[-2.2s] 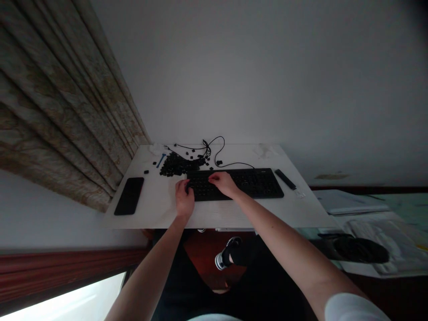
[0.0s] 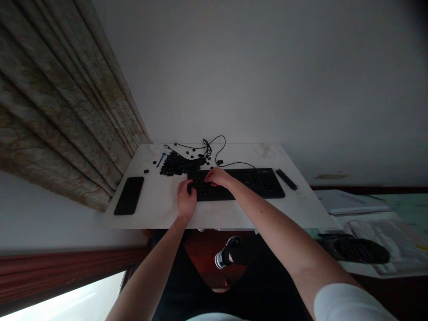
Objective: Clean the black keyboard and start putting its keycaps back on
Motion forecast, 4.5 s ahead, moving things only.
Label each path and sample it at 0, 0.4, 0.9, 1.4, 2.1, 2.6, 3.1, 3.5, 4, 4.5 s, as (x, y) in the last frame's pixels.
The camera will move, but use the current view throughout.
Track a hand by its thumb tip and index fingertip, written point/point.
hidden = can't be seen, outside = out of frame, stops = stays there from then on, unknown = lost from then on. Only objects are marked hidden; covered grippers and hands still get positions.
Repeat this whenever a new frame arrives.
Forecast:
small black keycap: (205, 182) (204, 182) (204, 182) (205, 182) (204, 182) (205, 182) (204, 182) (206, 180) (213, 180) (213, 181)
left hand: (191, 190)/(193, 182) (191, 190)/(193, 182) (191, 190)/(193, 182) (191, 190)/(193, 182) (191, 190)/(192, 182) (191, 190)/(192, 182) (199, 190)/(200, 182) (202, 191)/(204, 184) (209, 191)/(208, 183) (208, 191)/(207, 183)
right hand: (204, 183)/(205, 182) (204, 183)/(205, 182) (204, 183)/(205, 182) (204, 183)/(205, 183) (204, 183)/(205, 183) (204, 183)/(205, 183) (204, 182)/(205, 184) (207, 179)/(207, 181) (214, 181)/(214, 182) (213, 182)/(213, 183)

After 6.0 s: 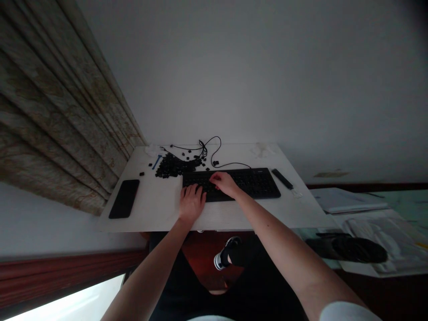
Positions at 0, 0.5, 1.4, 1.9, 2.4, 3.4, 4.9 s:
left hand: (204, 194)/(203, 188) (203, 193)/(203, 189) (197, 190)/(197, 184) (197, 190)/(197, 184) (197, 190)/(197, 184) (196, 189)/(196, 184) (199, 192)/(199, 186)

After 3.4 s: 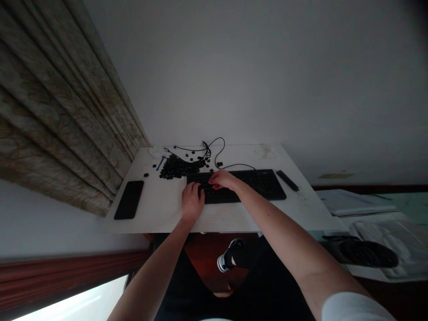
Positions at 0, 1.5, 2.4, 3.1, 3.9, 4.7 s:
left hand: (201, 191)/(201, 185) (204, 193)/(204, 187) (205, 193)/(205, 188) (202, 192)/(203, 188) (201, 191)/(202, 188) (213, 197)/(215, 188)
right hand: (207, 184)/(209, 183) (208, 185)/(209, 185) (209, 184)/(210, 186) (206, 186)/(209, 186) (207, 183)/(209, 182) (240, 190)/(241, 188)

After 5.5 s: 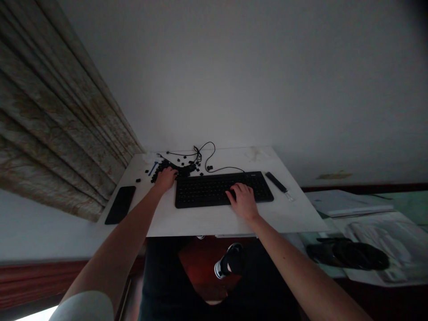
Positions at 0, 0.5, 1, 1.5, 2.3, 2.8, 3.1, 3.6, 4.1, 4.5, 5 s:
small black keycap: hidden (176, 170) (204, 208) (205, 205) (216, 197) (224, 186) (217, 186) (210, 189) stops
left hand: (176, 176)/(178, 174) (175, 171)/(177, 170) (203, 212)/(205, 205) (204, 209)/(206, 204) (185, 195)/(187, 191) (180, 192)/(182, 191) stops
right hand: (227, 192)/(229, 191) (228, 192)/(229, 191) (230, 194)/(230, 193) (205, 205)/(204, 204) (217, 201)/(217, 199) (223, 184)/(225, 184) (215, 188)/(215, 187) (211, 191)/(210, 191) stops

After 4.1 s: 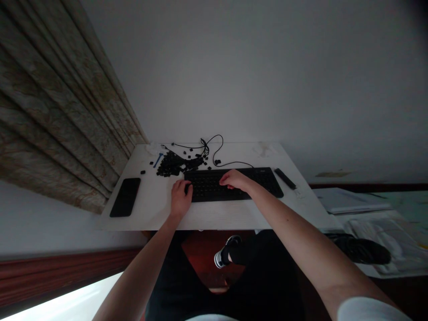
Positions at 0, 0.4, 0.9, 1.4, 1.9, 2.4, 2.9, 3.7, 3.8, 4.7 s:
small black keycap: hidden hidden hidden hidden hidden hidden (199, 163) (219, 183) (221, 185) (225, 187)
left hand: (190, 186)/(192, 184) (191, 186)/(192, 184) (190, 186)/(192, 185) (190, 186)/(192, 184) (190, 184)/(192, 182) (190, 168)/(192, 166) (197, 168)/(198, 168) (216, 184)/(218, 183) (218, 188)/(220, 187) (177, 183)/(181, 178)

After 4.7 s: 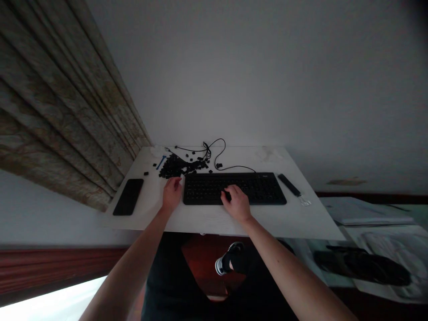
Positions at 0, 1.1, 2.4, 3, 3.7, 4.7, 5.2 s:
small black keycap: (225, 191) (225, 190) (228, 188) (210, 168) hidden hidden hidden
left hand: (178, 185)/(181, 180) (185, 190)/(189, 181) (195, 189)/(195, 183) (181, 184)/(184, 180) (178, 176)/(179, 168) (191, 166)/(193, 164) (182, 171)/(185, 165)
right hand: (224, 194)/(223, 193) (224, 191)/(224, 191) (227, 190)/(226, 188) (211, 169)/(210, 170) (225, 182)/(222, 180) (235, 187)/(234, 188) (235, 187)/(234, 188)

